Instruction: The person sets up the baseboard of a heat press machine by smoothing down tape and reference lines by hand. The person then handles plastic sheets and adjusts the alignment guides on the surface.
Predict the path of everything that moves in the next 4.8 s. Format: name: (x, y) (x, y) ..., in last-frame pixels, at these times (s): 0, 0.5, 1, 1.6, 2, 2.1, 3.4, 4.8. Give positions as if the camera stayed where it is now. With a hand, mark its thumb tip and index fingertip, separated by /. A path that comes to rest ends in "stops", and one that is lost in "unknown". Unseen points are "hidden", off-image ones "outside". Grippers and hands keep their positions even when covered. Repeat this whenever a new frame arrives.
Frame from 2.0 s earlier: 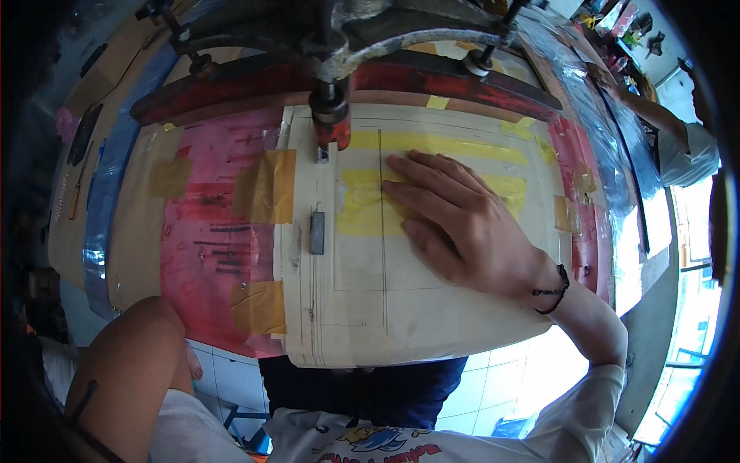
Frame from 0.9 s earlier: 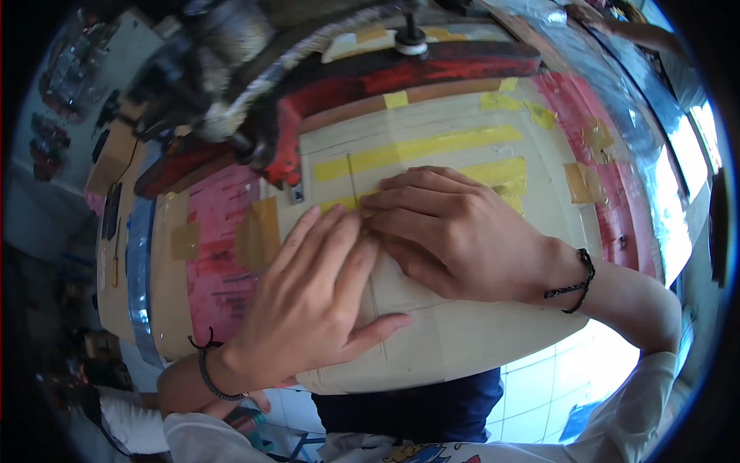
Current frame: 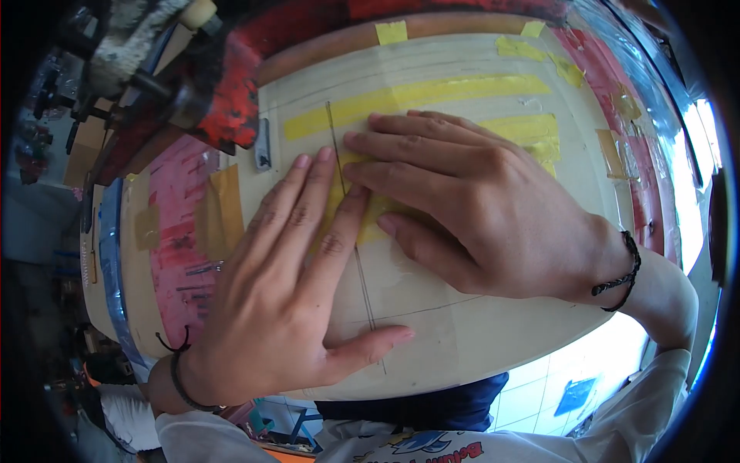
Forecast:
long clear plastic sheet: (387, 284) (388, 281) (374, 301) stops
left hand: (391, 326)/(354, 189) (375, 310)/(345, 236) (387, 424)/(377, 389) (369, 402)/(341, 378) (367, 402)/(340, 375) (368, 403)/(341, 376) (366, 401)/(353, 387) (360, 401)/(354, 387)

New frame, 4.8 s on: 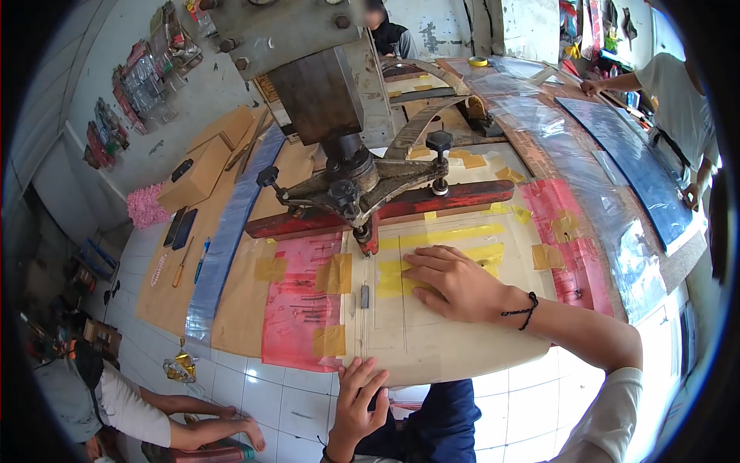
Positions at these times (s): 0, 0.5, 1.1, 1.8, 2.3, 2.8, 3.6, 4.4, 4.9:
left hand: (384, 392)/(386, 372) (386, 391)/(386, 374) (384, 390)/(387, 373) (384, 389)/(387, 372) (385, 391)/(387, 373) (378, 382)/(383, 368) (401, 347)/(393, 319) (404, 353)/(399, 326) (408, 367)/(403, 350)

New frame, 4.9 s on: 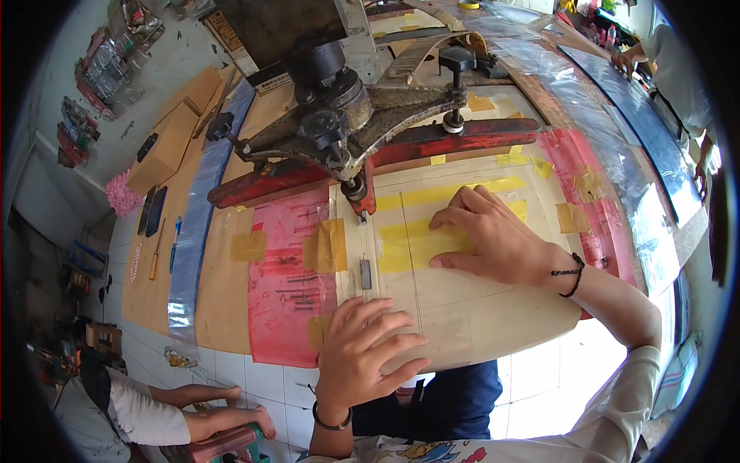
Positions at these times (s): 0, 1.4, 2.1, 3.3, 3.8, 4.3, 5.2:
long clear plastic sheet: (419, 292) (419, 281) (428, 309) (423, 299) stops
left hand: (426, 360)/(419, 341) (391, 255)/(388, 241) (438, 285)/(412, 226) (418, 252)/(393, 211) (414, 255)/(395, 208) (421, 281)/(402, 232) (423, 319)/(403, 265)
right hand: (443, 263)/(440, 224) (446, 256)/(436, 244) (441, 260)/(430, 228) (442, 255)/(436, 224) (442, 254)/(438, 223) (443, 252)/(435, 222) (447, 248)/(435, 219)

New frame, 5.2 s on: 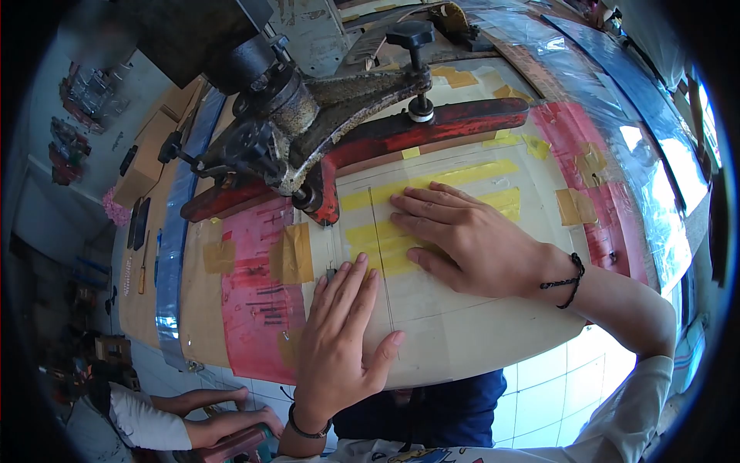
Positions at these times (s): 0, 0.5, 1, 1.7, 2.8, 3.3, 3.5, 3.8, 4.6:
left hand: (398, 334)/(372, 274) (398, 333)/(376, 276) (397, 333)/(374, 277) (401, 333)/(374, 278) (392, 332)/(374, 274) (397, 332)/(372, 276) (396, 332)/(372, 277) (394, 332)/(372, 278) (376, 408)/(362, 392)

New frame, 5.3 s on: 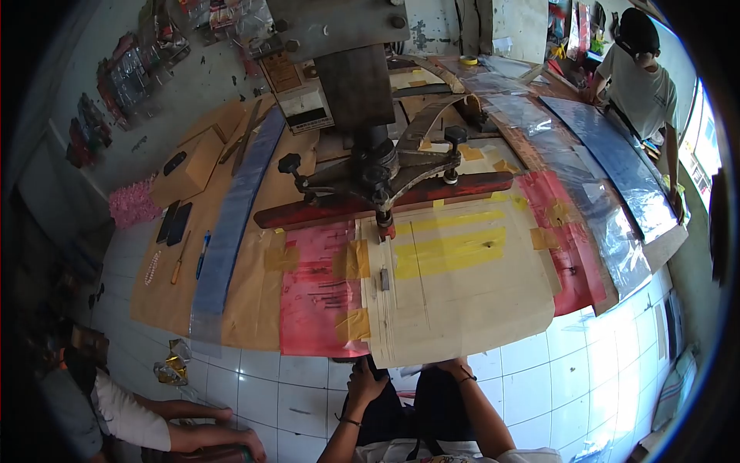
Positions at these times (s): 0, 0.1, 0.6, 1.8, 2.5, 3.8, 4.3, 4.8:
long clear plastic sheet: (413, 318) (414, 321) (413, 323) (410, 322) (410, 317) (414, 363) (432, 395) (427, 392)
left hand: (387, 378)/(363, 357) (387, 376)/(364, 356) (386, 375)/(366, 357) (389, 383)/(361, 359) (383, 372)/(356, 350) (394, 386)/(415, 384) (399, 373)/(413, 342) (427, 383)/(408, 340)
right hand: (425, 357)/(432, 344) (425, 359)/(432, 346) (428, 360)/(432, 349) (424, 365)/(434, 346) (428, 350)/(438, 335) (410, 403)/(417, 392) (493, 414)/(482, 408) (467, 426)/(448, 411)

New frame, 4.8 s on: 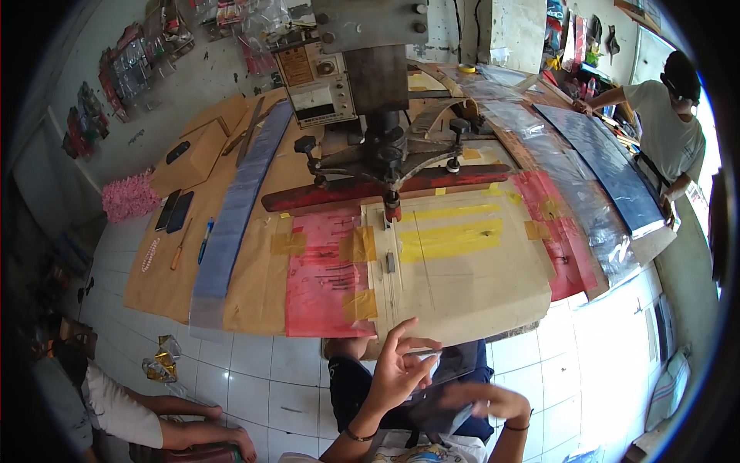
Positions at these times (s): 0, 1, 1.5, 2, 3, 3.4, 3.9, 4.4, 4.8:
long clear plastic sheet: (434, 370) (427, 359) (430, 362) (368, 375) (528, 371) (607, 308) (622, 258) (599, 234) (594, 235)
left hand: (433, 361)/(414, 319) (413, 345)/(417, 337) (429, 364)/(431, 359) (153, 357)/(152, 332) unknown
right hand: (472, 406)/(452, 394) (436, 368)/(429, 360) (445, 359)/(445, 353) (416, 425)/(409, 420) (517, 362)/(516, 362) (570, 374)/(564, 376) (590, 401)/(585, 400) (627, 381)/(624, 379) (624, 385)/(621, 385)

